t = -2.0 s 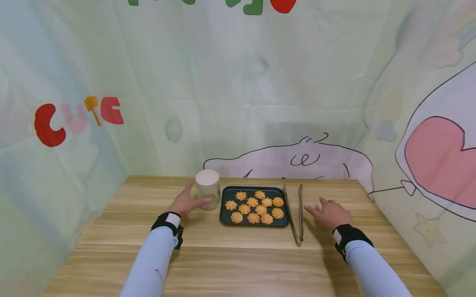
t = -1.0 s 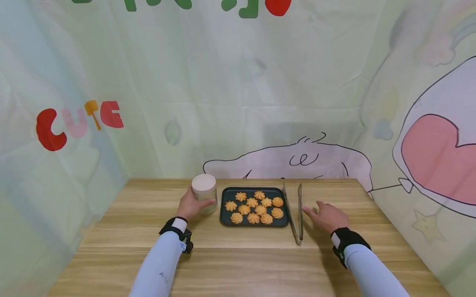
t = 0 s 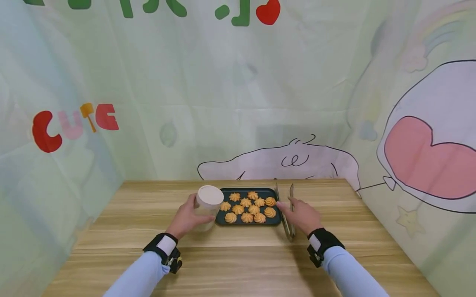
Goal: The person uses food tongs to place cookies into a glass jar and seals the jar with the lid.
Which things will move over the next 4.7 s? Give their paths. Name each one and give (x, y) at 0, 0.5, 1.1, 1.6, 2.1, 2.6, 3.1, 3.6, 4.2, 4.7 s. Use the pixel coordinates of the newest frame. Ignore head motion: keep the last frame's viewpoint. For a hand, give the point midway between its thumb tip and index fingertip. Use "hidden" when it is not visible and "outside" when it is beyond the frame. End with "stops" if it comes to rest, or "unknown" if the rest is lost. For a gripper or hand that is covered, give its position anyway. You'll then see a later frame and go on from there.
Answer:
clear glass jar: (206, 213) (224, 216) (231, 225) (232, 229) (231, 230) (232, 229) stops
round white jar lid: (210, 196) (233, 207) (244, 217) (245, 222) (243, 222) (244, 221) (245, 220) stops
left hand: (214, 205) (233, 213) (245, 222) (246, 229) (246, 231) (244, 228) stops
right hand: (288, 200) (267, 198) (249, 207) (249, 211) (246, 213) (248, 212) (249, 213) (253, 208) (249, 213) (254, 207)

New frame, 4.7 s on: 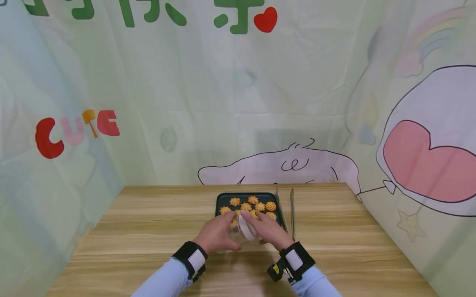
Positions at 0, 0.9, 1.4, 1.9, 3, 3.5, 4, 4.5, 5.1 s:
clear glass jar: (234, 232) (235, 232) (234, 232) (234, 231) (236, 229) (235, 229) (233, 227) (222, 214) (203, 212)
round white jar lid: (248, 225) (247, 223) (247, 225) (248, 225) (271, 214) (311, 217) (317, 224) (323, 230) hidden
left hand: (246, 230) (246, 231) (246, 232) (246, 231) (244, 228) (243, 228) (240, 228) (229, 216) (210, 205)
right hand: (254, 211) (249, 215) (250, 217) (249, 217) (277, 209) (315, 217) unknown

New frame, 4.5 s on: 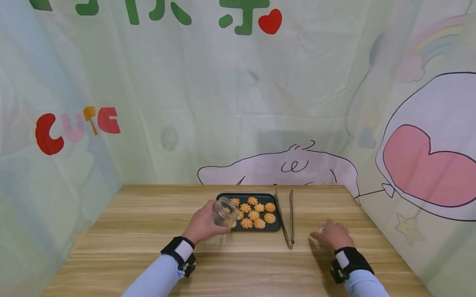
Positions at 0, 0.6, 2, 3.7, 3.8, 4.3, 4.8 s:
clear glass jar: (222, 214) (204, 211) (198, 213) stops
round white jar lid: (324, 232) hidden (336, 239) stops
metal food tongs: (287, 218) (287, 218) (287, 218) (292, 209) (292, 209) (293, 199) (281, 197)
left hand: (230, 216) (210, 205) (195, 202) (198, 201) (198, 202) (203, 204) (206, 204)
right hand: (324, 229) (323, 224) (296, 220) (302, 223) (305, 220) (305, 214) (294, 210)

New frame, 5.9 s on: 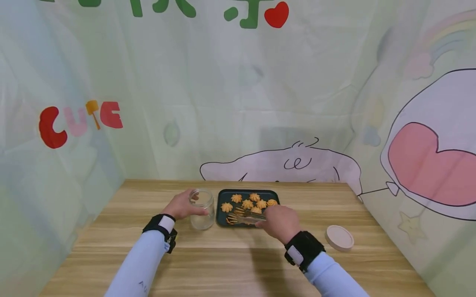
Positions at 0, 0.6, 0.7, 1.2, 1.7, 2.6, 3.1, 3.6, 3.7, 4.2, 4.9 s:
metal food tongs: (250, 217) (245, 216) (245, 216) (243, 219) (244, 218) (241, 195) (229, 189) (219, 195) (219, 196) (222, 194) (238, 189)
golden swirl cookie: (231, 219) (231, 219) (231, 219) (231, 219) (229, 216) (227, 189) (213, 185) (203, 192) (202, 193) (204, 217) (204, 217)
right hand: (268, 227) (263, 224) (262, 225) (261, 229) (262, 228) (261, 208) (249, 202) (240, 207) (239, 208) (243, 207) (258, 203)

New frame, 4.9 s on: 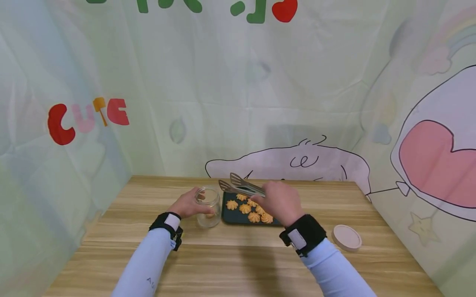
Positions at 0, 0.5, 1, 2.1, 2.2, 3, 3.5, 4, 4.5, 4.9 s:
metal food tongs: (244, 187) (255, 199) (258, 207) (257, 211) (257, 211) (256, 206) (252, 194) (245, 188) (235, 187) (228, 190)
golden swirl cookie: (245, 209) (245, 209) (245, 209) (245, 209) (245, 209) (244, 201) (238, 188) (231, 182) (218, 182) (210, 186)
right hand: (264, 202) (273, 211) (274, 217) (272, 223) (272, 223) (273, 217) (271, 208) (266, 203) (255, 202) (249, 205)

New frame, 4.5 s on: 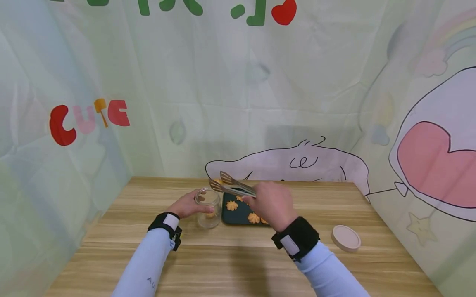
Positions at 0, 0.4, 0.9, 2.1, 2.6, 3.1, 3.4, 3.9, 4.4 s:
metal food tongs: (236, 187) (229, 191) (228, 192) (243, 188) (252, 196) (264, 209) (265, 215) (264, 219) (260, 218)
golden swirl cookie: (219, 182) (211, 186) (208, 219) stops
right hand: (255, 202) (249, 205) (249, 207) (262, 203) (272, 211) (278, 223) (282, 227) (280, 233) (275, 234)

